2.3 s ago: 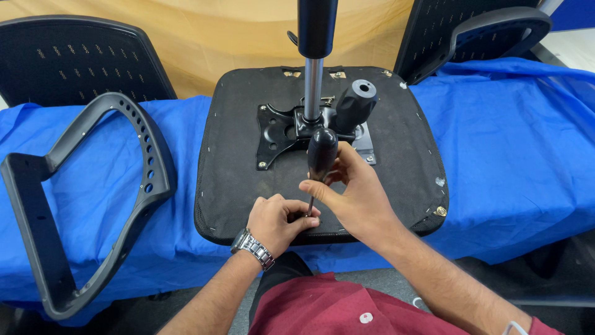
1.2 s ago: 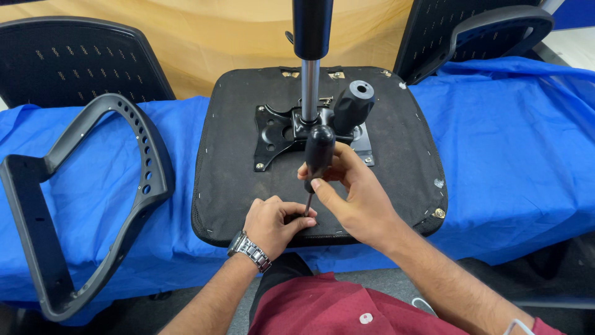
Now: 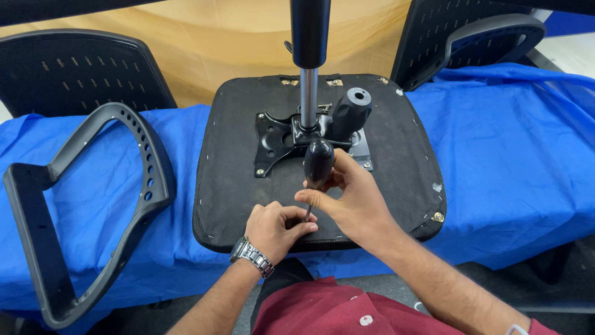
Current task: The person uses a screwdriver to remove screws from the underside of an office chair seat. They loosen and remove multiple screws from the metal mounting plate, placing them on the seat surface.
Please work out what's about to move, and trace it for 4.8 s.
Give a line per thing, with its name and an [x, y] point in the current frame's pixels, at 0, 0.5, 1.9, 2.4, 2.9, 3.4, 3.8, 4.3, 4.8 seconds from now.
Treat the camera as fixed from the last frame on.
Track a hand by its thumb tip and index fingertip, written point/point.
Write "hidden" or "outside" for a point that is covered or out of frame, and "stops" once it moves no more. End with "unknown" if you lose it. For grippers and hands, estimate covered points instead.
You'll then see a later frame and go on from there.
right hand: [299, 196]/[308, 170] [302, 193]/[307, 162] [305, 189]/[308, 156] [306, 187]/[310, 160] [311, 183]/[314, 159] [309, 186]/[311, 154] [312, 186]/[310, 158] [314, 181]/[313, 156] [313, 185]/[316, 145]

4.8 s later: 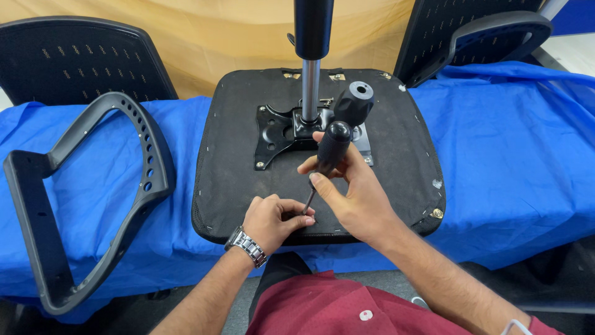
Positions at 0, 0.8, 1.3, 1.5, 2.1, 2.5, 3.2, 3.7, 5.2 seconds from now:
right hand: [312, 179]/[316, 138] [311, 180]/[313, 153] [310, 181]/[314, 149] [304, 185]/[309, 153] [306, 186]/[312, 159] [302, 181]/[308, 152] [313, 174]/[318, 136] [318, 173]/[322, 134] [311, 181]/[314, 137]

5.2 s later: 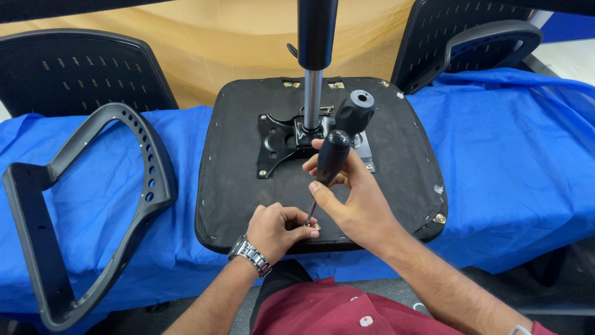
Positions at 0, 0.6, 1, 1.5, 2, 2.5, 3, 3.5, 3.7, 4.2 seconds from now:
right hand: [312, 188]/[315, 144] [305, 191]/[307, 160] [313, 188]/[313, 147] [312, 190]/[315, 148] [303, 189]/[308, 149] [304, 190]/[306, 151] [308, 189]/[312, 164] [303, 193]/[308, 165] [319, 184]/[320, 145] [314, 183]/[316, 160]

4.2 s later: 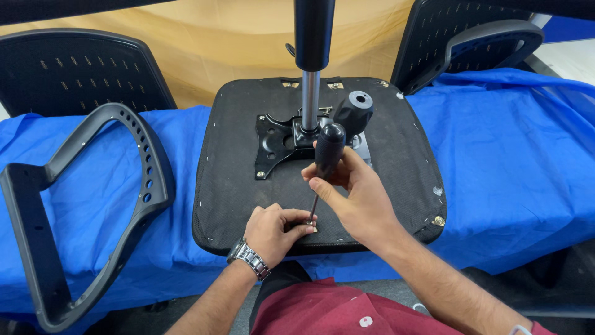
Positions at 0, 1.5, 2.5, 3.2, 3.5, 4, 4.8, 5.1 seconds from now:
black-handled screwdriver: [324, 168] [359, 156] [389, 181] [424, 163] [413, 169] [412, 172] [402, 184] [404, 184]
silver screw: [310, 223] [305, 216] hidden [296, 185] stops
left hand: [313, 229]/[310, 218] [310, 220]/[311, 214] [294, 197]/[297, 189] [350, 206]/[353, 198] [356, 206]/[359, 201] [356, 207]/[359, 203] [378, 215]/[373, 210] [378, 218]/[379, 210]
right hand: [312, 182]/[315, 159] [346, 156]/[353, 134] [369, 174]/[370, 168] [414, 159]/[424, 145] [401, 170]/[410, 155] [398, 173]/[407, 158] [385, 195]/[400, 172] [382, 195]/[397, 179]

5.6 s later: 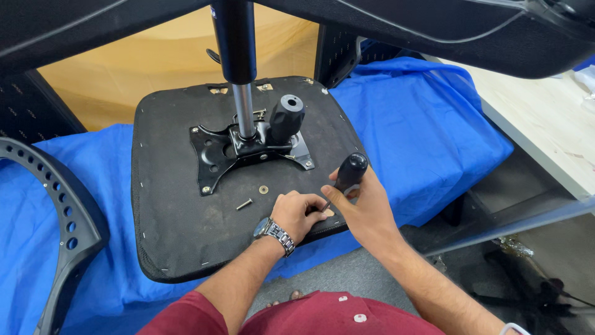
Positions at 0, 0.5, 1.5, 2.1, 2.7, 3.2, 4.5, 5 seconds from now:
black-handled screwdriver: [345, 181] [347, 178] [354, 177] [353, 172] [353, 176] [349, 173] stops
right hand: [326, 190]/[337, 176] [328, 187]/[338, 172] [342, 185]/[351, 159] [340, 182]/[347, 154] [335, 190]/[340, 171] [333, 186]/[339, 170] [332, 182]/[339, 164] [331, 181]/[341, 165]

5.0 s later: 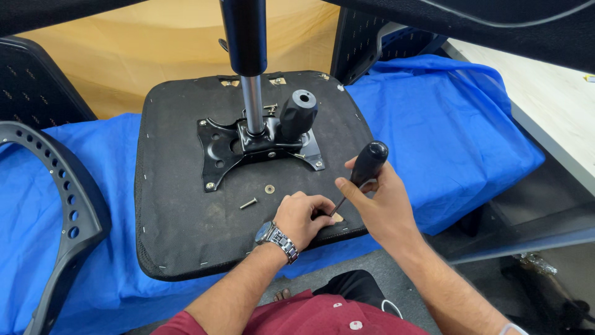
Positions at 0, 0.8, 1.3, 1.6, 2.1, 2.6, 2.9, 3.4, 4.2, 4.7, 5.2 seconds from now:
right hand: [338, 184]/[350, 167] [345, 181]/[353, 151] [346, 180]/[359, 151] [342, 180]/[350, 158] [343, 178]/[350, 158] [341, 181]/[355, 165] [349, 179]/[355, 149] [347, 186]/[354, 154] [354, 187]/[359, 154] [351, 190]/[354, 166] [345, 191]/[355, 160]

